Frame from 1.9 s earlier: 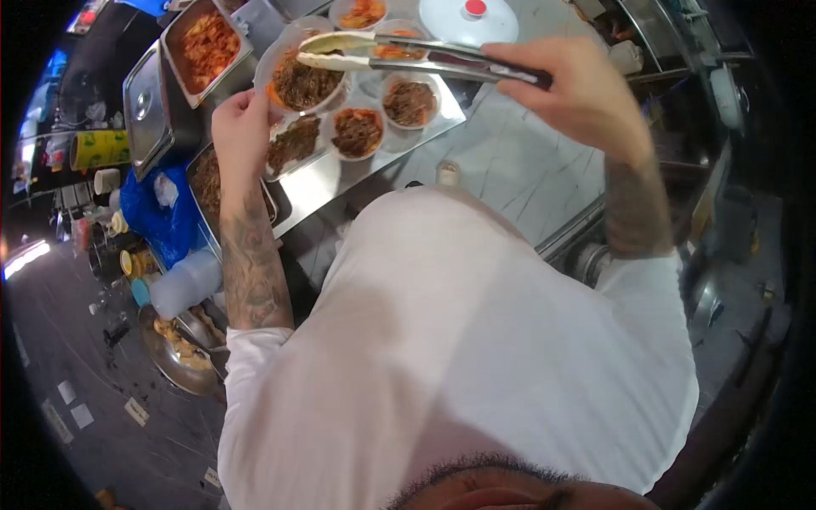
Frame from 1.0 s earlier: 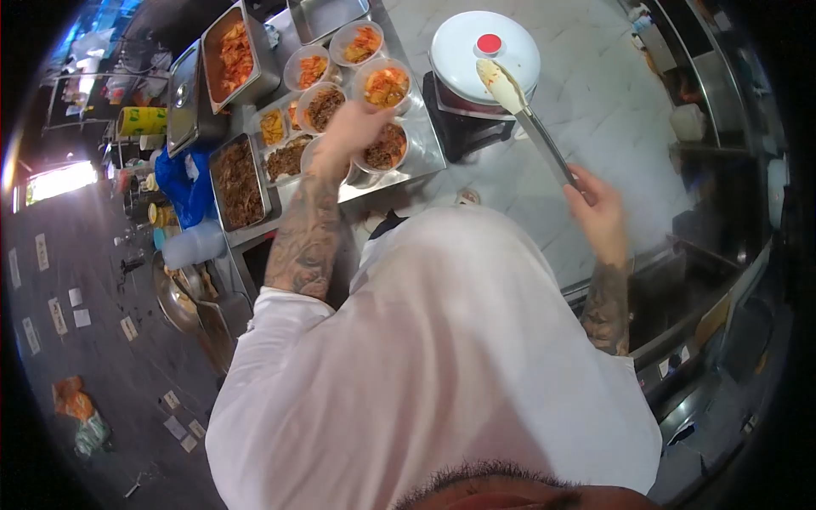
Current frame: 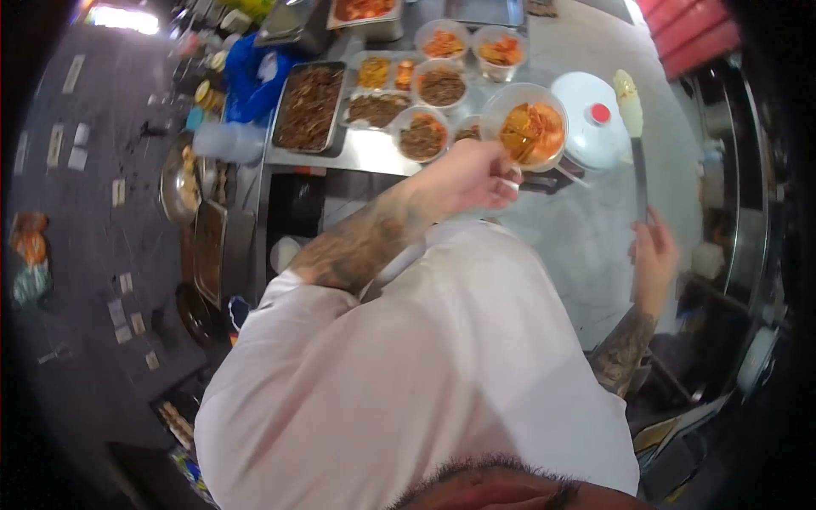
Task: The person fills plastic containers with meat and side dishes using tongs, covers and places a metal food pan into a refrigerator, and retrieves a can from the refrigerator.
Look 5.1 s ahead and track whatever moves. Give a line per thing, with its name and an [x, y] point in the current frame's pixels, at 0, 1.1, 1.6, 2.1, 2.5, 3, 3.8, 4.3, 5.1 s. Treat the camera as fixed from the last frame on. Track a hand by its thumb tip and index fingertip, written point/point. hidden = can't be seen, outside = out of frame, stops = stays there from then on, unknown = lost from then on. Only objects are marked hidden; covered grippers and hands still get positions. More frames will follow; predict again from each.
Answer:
metal tongs with cream tips: [637, 153] [297, 98] [290, 60] [246, 89] [252, 101] [291, 81] [295, 73] [249, 57] [252, 88]
round clear plastic food container: [527, 127] [240, 138] [260, 110] [267, 100] [263, 108] [245, 131] [249, 136] [261, 120] [270, 115]
left hand: [502, 153]/[507, 164] [228, 153]/[238, 147] [247, 124]/[258, 127] [252, 112]/[262, 117] [251, 123]/[254, 135] [229, 146]/[237, 148] [234, 147]/[241, 150] [246, 130]/[253, 135] [254, 127]/[257, 136]
right hand: [639, 226]/[646, 205] [308, 88]/[312, 82] [308, 42]/[311, 33] [266, 69]/[270, 61] [279, 80]/[269, 71] [312, 63]/[309, 52] [317, 58]/[321, 50] [253, 38]/[263, 26] [269, 77]/[273, 66]

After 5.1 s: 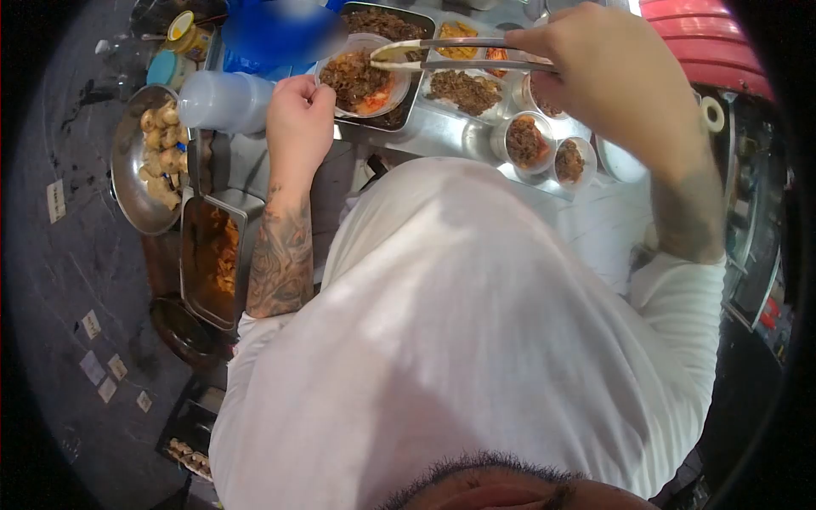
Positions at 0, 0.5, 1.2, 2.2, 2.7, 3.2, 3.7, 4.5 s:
metal tongs with cream tips: [465, 55] [473, 49] [449, 34] [440, 75] [451, 66] [423, 72] [474, 30] [464, 53]
round clear plastic food container: [361, 76] [300, 91] [303, 98] [357, 83] [353, 86] [294, 95] [313, 92] [297, 111]
left hand: [326, 90]/[323, 104] [268, 114]/[277, 122] [271, 119]/[282, 125] [320, 99]/[322, 112] [312, 102]/[318, 110] [264, 119]/[274, 119] [283, 112]/[292, 120] [268, 134]/[279, 137]
right hand: [558, 83]/[551, 59] [542, 59]/[549, 46] [528, 38]/[532, 28] [546, 94]/[537, 77] [548, 76]/[529, 47] [463, 58]/[468, 50] [577, 35]/[559, 10] [536, 57]/[543, 44]

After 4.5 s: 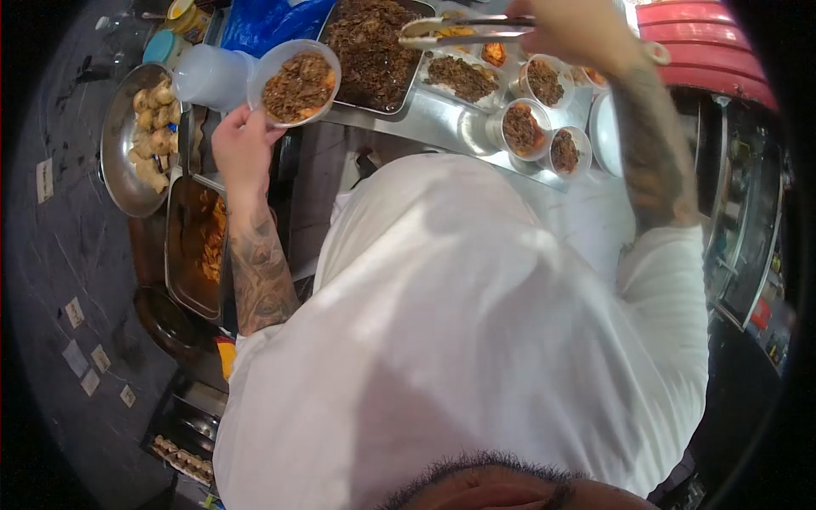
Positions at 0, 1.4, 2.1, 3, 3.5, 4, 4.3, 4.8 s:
metal tongs with cream tips: [469, 29] [514, 82] [517, 84] [533, 77] [539, 87] [529, 80] [541, 80] [687, 193]
round clear plastic food container: [296, 84] [308, 77] [315, 81] [324, 83] [327, 84] [329, 80] [336, 80] [586, 64]
left hand: [265, 106]/[275, 110] [275, 99]/[283, 97] [281, 99]/[289, 105] [290, 100]/[296, 113] [292, 101]/[299, 115] [295, 97]/[302, 108] [303, 97]/[308, 110] [569, 45]/[558, 50]
right hand: [539, 35]/[546, 25] [572, 101]/[562, 79] [565, 108]/[555, 86] [584, 107]/[575, 83] [588, 109]/[581, 89] [577, 105]/[568, 84] [589, 109]/[581, 85] [686, 244]/[692, 225]

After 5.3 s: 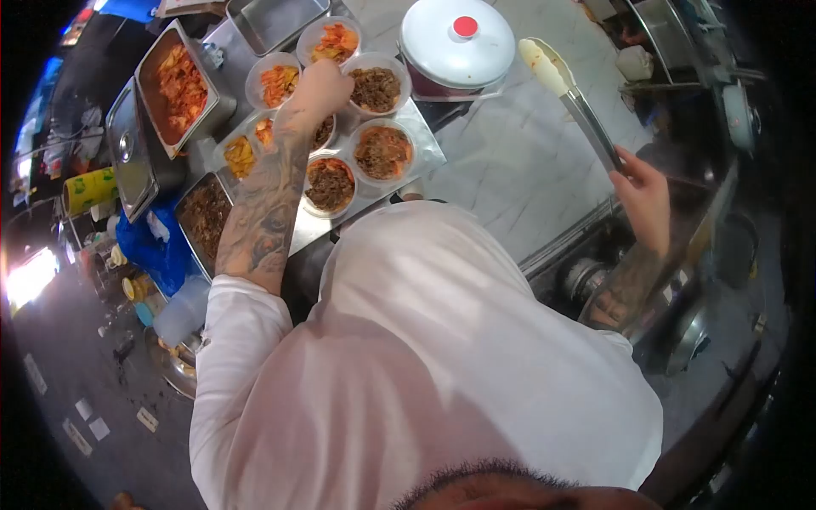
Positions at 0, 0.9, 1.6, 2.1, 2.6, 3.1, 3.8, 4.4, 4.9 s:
metal tongs with cream tips: [580, 112] [263, 193] [477, 127] [267, 126] [194, 220] [202, 243] [191, 227] [203, 251] [188, 236]
round clear plastic food container: [277, 83] [277, 83] [263, 86] [204, 224] [220, 347] [216, 335] [212, 333] [211, 334] [215, 325]
left hand: [348, 78]/[340, 85] [177, 203]/[185, 206] [246, 105]/[251, 112] [203, 253]/[211, 246] [231, 369]/[236, 365] [224, 357]/[227, 354] [219, 354]/[223, 353] [219, 355]/[223, 354] [220, 345]/[225, 341]
right hand: [616, 177]/[617, 147] [327, 182]/[310, 163] [538, 194]/[528, 158] [337, 136]/[315, 107] [206, 203]/[200, 190] [206, 220]/[202, 210] [197, 211]/[194, 197] [216, 243]/[206, 224] [188, 216]/[187, 199]

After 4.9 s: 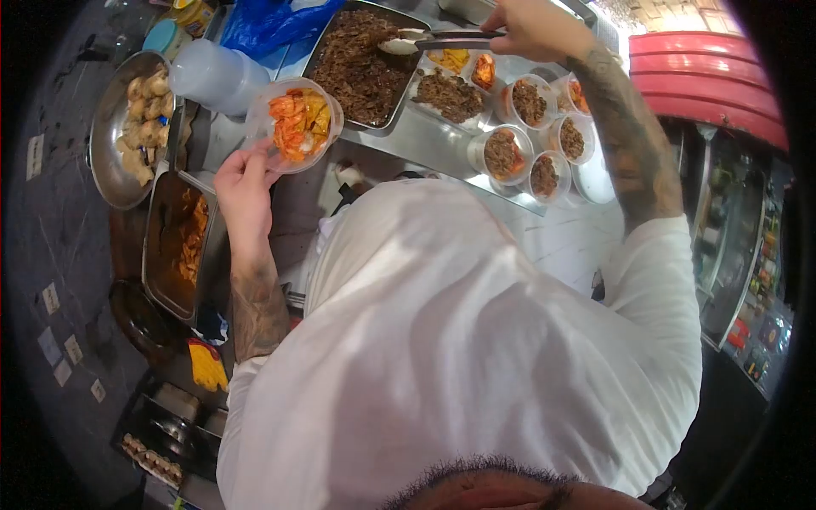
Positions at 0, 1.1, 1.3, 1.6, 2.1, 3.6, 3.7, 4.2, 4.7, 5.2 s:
metal tongs with cream tips: [444, 41] [447, 57] [434, 81] [470, 31] [425, 48] [451, 61] [432, 61] [447, 35] [468, 42] [498, 93]
round clear plastic food container: [296, 124] [351, 76] [345, 77] [315, 99] [302, 97] [302, 91] [293, 93] [301, 91] [340, 75] [395, 76]
left hand: [262, 150]/[272, 152] [320, 95]/[322, 102] [312, 97]/[314, 103] [286, 112]/[293, 121] [273, 115]/[280, 123] [272, 111]/[279, 116] [263, 115]/[270, 119] [270, 110]/[278, 115] [306, 89]/[309, 97] [351, 83]/[354, 91]
right hand: [501, 48]/[504, 38] [536, 76]/[520, 50] [523, 89]/[506, 57] [540, 59]/[543, 40] [463, 48]/[471, 37] [507, 70]/[517, 57] [475, 66]/[484, 55] [513, 43]/[519, 35] [572, 60]/[562, 37] [587, 119]/[569, 83]

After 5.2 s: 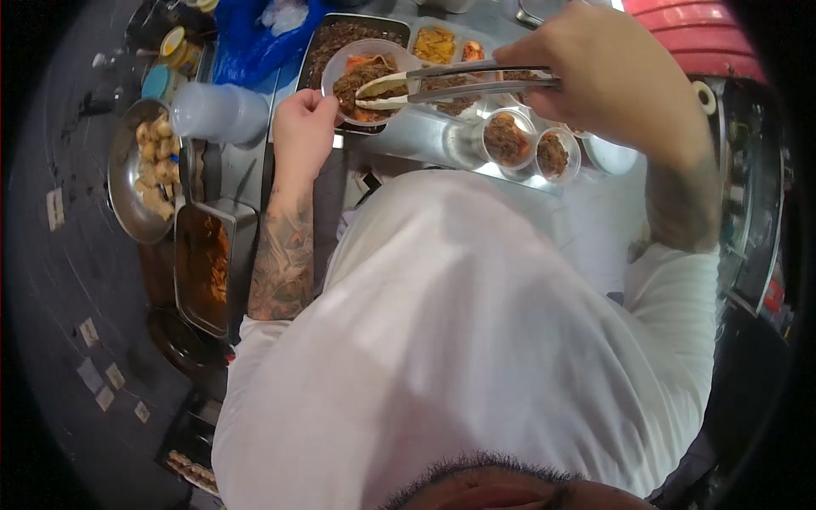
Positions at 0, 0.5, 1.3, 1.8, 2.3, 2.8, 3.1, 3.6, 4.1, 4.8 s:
metal tongs with cream tips: [456, 83] [696, 143] [668, 190] [646, 124] [636, 113] [685, 104] [511, 33] [403, 46] [376, 32] [417, 10]
round clear plastic food container: [371, 84] [517, 27] [532, 30] stops
round clear plastic food container: [574, 64] [574, 64] [574, 64] [574, 64] [582, 63] [603, 56] [362, 124] [275, 193] [270, 168] [288, 114]
left hand: [332, 99]/[338, 106] [477, 17]/[479, 28] [520, 23]/[510, 32] [576, 64]/[561, 69] [574, 67]/[565, 72] [585, 50]/[573, 56] [325, 151]/[328, 133] [253, 228]/[259, 212] [243, 199]/[253, 187] [263, 140]/[273, 133]
right hand: [555, 88]/[530, 55] [698, 198]/[701, 170] [670, 246]/[674, 229] [658, 170]/[659, 155] [647, 157]/[650, 141] [686, 150]/[691, 131] [572, 72]/[561, 46] [456, 52]/[448, 37] [424, 38]/[433, 25] [493, 12]/outside

